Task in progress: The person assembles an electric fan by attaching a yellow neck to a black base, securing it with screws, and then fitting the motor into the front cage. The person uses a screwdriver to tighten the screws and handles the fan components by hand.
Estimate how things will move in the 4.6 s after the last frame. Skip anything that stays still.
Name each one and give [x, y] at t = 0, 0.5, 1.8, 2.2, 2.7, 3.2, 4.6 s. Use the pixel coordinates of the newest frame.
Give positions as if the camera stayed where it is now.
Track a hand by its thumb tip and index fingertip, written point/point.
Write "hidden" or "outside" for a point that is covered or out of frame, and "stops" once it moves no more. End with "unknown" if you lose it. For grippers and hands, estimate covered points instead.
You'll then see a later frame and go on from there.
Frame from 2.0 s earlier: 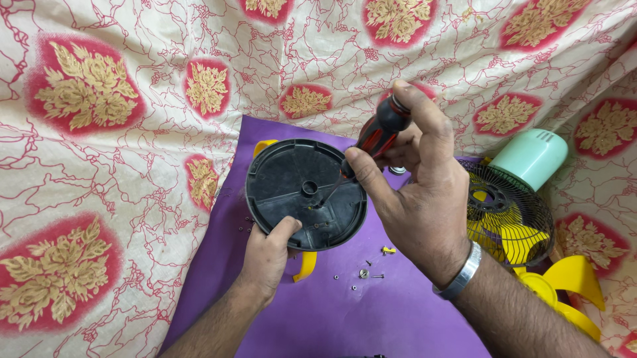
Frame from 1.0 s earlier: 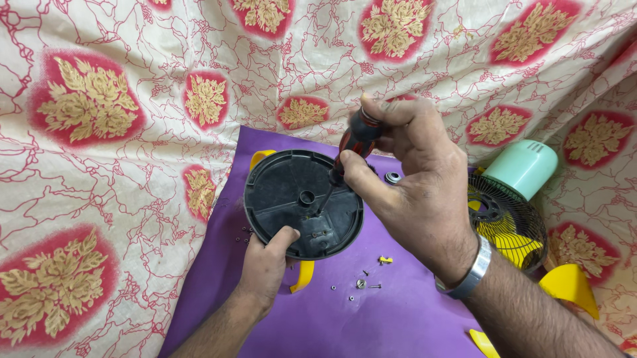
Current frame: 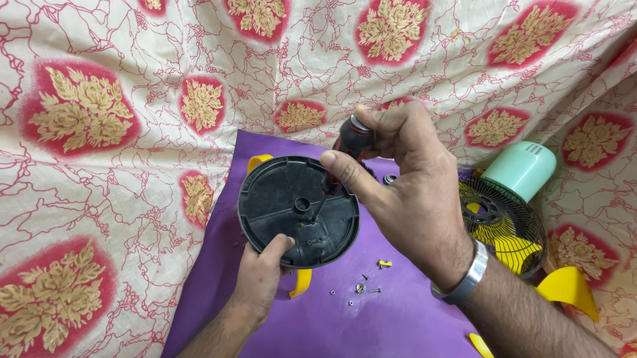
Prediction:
red and black screwdriver: [340, 163] [341, 160] [338, 163] [335, 164] [327, 164] [325, 163] [397, 235]
small metal screw: [314, 221] [314, 220] [309, 224] [309, 225] [309, 226] [307, 226] [300, 222]
left hand: [289, 239]/[297, 235] [289, 240]/[298, 235] [284, 243]/[292, 239] [284, 241]/[294, 233] [284, 240]/[294, 234] [282, 241]/[293, 234] [272, 239]/[283, 230]
right hand: [334, 162]/[369, 129] [339, 162]/[374, 136] [326, 168]/[368, 132] [330, 170]/[369, 129] [314, 169]/[352, 123] [324, 168]/[356, 119] [422, 231]/[422, 237]

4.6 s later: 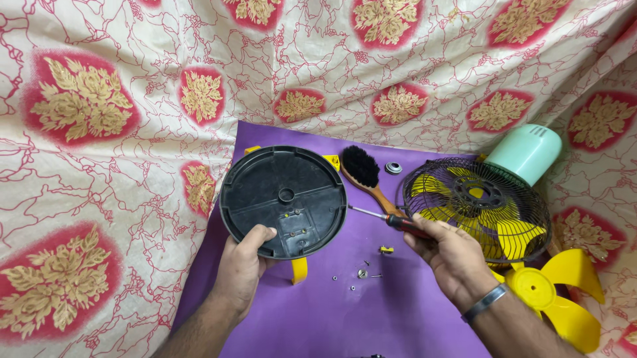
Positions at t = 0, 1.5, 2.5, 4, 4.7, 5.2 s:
round black fan base with yellow neck: [284, 202] [277, 207] [273, 211] [277, 209] stops
red and black screwdriver: [396, 223] [361, 226] [361, 226] [361, 226] [361, 226] [379, 236]
small metal screw: hidden hidden [293, 229] hidden hidden [285, 218]
left hand: [270, 230]/[281, 220] [262, 236]/[275, 224] [263, 241]/[275, 235] [266, 239]/[280, 234] stops
right hand: [423, 218]/[423, 224] [370, 253]/[368, 249] [300, 232]/[304, 218] [279, 223]/[281, 215] [279, 226]/[292, 220] [315, 192]/[326, 193]

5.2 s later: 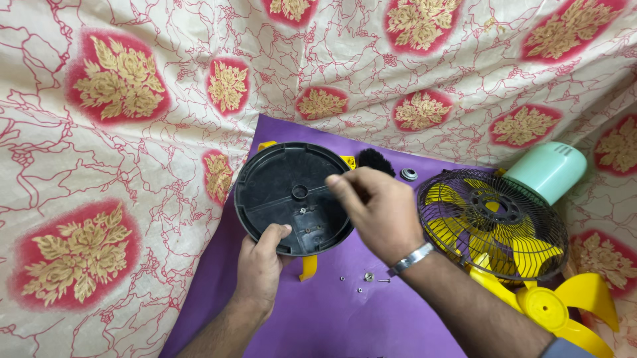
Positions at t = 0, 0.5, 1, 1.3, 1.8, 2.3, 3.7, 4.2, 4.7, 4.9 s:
red and black screwdriver: [397, 237] [401, 243] [457, 172] [437, 147] [385, 169] [370, 154] [327, 147] [326, 145] [322, 140] [309, 142]
right hand: [336, 186]/[346, 189] [411, 279]/[423, 262] [444, 166]/[462, 166] [478, 119]/[501, 114] [414, 143]/[437, 119] [383, 141]/[416, 82] [310, 136]/[350, 90] [314, 141]/[353, 96] [309, 147]/[346, 99] [311, 155]/[329, 92]

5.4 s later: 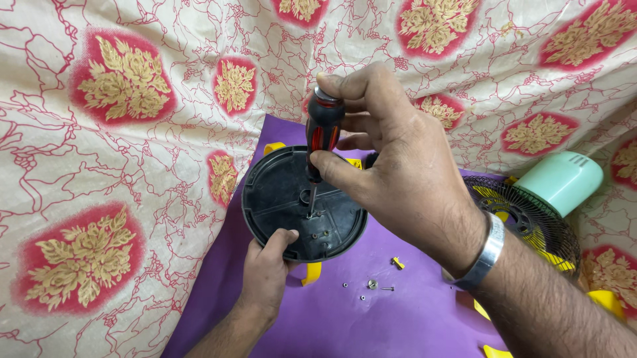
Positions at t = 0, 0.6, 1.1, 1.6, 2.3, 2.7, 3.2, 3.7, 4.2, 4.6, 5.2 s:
red and black screwdriver: [320, 142] [338, 142] [321, 145] [320, 141] [326, 145] [320, 144] [327, 143] [323, 138] [330, 140] [331, 143] [336, 148]
right hand: [315, 161]/[340, 96] [323, 146]/[367, 95] [314, 160]/[339, 99] [312, 158]/[336, 91] [315, 161]/[340, 93] [302, 156]/[326, 97] [313, 157]/[342, 91] [316, 157]/[338, 85] [325, 157]/[349, 86] [327, 157]/[355, 95] [326, 163]/[367, 109]

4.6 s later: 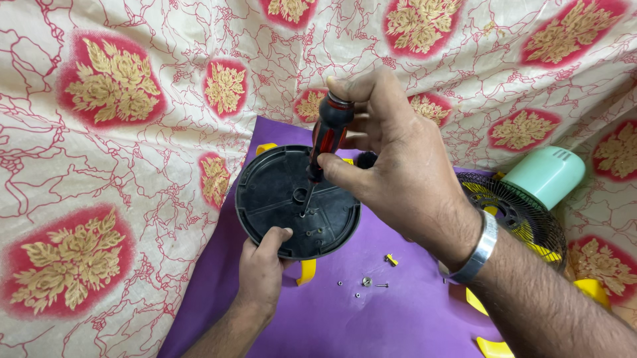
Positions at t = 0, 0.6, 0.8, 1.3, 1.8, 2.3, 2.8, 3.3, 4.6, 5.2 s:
round black fan base with yellow neck: [298, 202] [298, 201] [297, 200] [299, 201] [300, 202] [299, 203] [298, 200] [296, 201] [200, 183] [204, 185]
red and black screwdriver: [323, 145] [329, 149] [326, 149] [328, 150] [330, 151] [333, 152] [420, 182] [402, 240] [391, 247] [391, 247]
small metal screw: [314, 211] [314, 211] [313, 209] [315, 210] [317, 211] [315, 211] [312, 210] [310, 212] [209, 195] [212, 198]
small metal screw: [302, 214] [302, 213] [302, 212] [304, 213] [305, 215] [305, 214] [301, 212] [298, 213] [196, 197] [199, 200]
small metal screw: hidden hidden hidden hidden hidden hidden hidden hidden [264, 234] [287, 229]
left hand: [285, 229]/[297, 222] [286, 228]/[298, 224] [285, 226]/[297, 222] [287, 228]/[298, 225] [289, 227]/[301, 224] [287, 229]/[299, 224] [284, 227]/[295, 224] [283, 228]/[293, 220] [169, 208]/[187, 191] [172, 211]/[190, 198]
right hand: [320, 159]/[346, 97] [319, 164]/[359, 111] [323, 167]/[348, 102] [322, 167]/[357, 109] [319, 166]/[357, 110] [321, 161]/[366, 109] [439, 173]/[447, 178] [411, 261]/[422, 264] [277, 241]/[269, 231] [282, 231]/[283, 226]

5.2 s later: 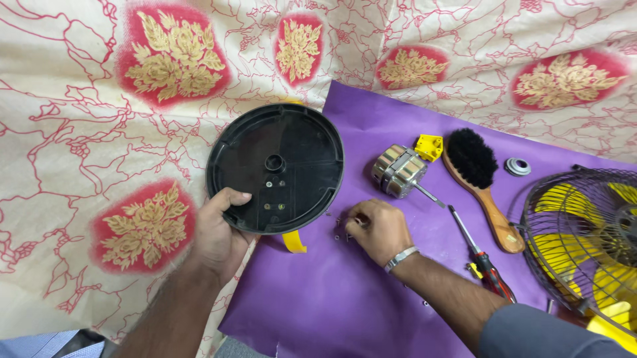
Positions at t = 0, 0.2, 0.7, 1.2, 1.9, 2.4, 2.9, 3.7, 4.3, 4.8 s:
round black fan base with yellow neck: [275, 169] [305, 175] [354, 194] stops
small metal screw: [282, 183] [316, 187] [368, 207] stops
small metal screw: [269, 184] [302, 190] [355, 209] stops
small metal screw: [356, 220] [396, 212] [379, 238] [375, 230] [370, 234] [366, 238] [377, 235] [374, 227] [373, 235] [375, 225]
left hand: [243, 195]/[260, 180] [277, 203]/[286, 184] [335, 224]/[337, 203] [334, 225]/[347, 215] stops
right hand: [350, 221]/[352, 215] [394, 216]/[400, 214] [385, 234]/[393, 224] [384, 235]/[381, 224] [384, 236]/[390, 233] [373, 244]/[380, 242] [389, 233]/[389, 222] [379, 229]/[386, 225] [381, 233]/[387, 228] [379, 225]/[387, 221]

